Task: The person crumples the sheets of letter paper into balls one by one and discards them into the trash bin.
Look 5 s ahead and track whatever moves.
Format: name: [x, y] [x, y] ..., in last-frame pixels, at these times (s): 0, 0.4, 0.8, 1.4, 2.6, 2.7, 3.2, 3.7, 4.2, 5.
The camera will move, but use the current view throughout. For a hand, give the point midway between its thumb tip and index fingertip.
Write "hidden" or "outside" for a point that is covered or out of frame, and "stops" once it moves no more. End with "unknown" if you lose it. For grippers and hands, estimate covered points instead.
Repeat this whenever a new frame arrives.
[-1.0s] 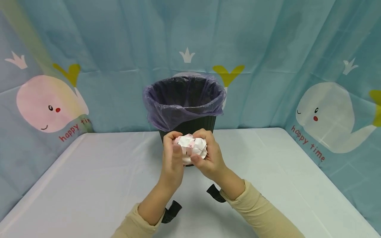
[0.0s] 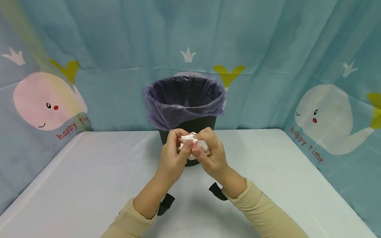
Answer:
crumpled white letter paper: [193, 145] [189, 143] [195, 142] [195, 150] [194, 150] [195, 145] [196, 149] [196, 152] [192, 156] [190, 146]
left hand: [185, 138] [179, 140] [182, 146] [189, 146] [186, 150] [187, 146] [188, 149] [186, 147] [184, 151] [184, 142]
right hand: [190, 146] [189, 137] [188, 145] [188, 148] [189, 152] [193, 146] [189, 146] [192, 150] [190, 155] [190, 142]

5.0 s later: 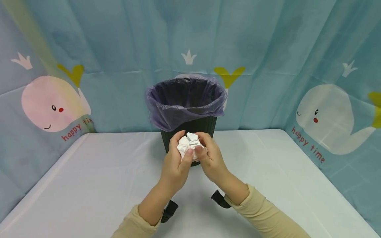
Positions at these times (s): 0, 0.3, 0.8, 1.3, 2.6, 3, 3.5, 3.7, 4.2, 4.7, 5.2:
crumpled white letter paper: [190, 145] [191, 149] [193, 154] [197, 147] [197, 152] [199, 144] [197, 148] [197, 147] [193, 154] [214, 129] hidden
left hand: [184, 142] [186, 145] [187, 154] [191, 145] [186, 151] [190, 139] [191, 143] [192, 146] [191, 153] [150, 98] unknown
right hand: [190, 142] [191, 143] [193, 151] [195, 137] [193, 154] [193, 143] [195, 138] [196, 141] [198, 151] [219, 126] unknown

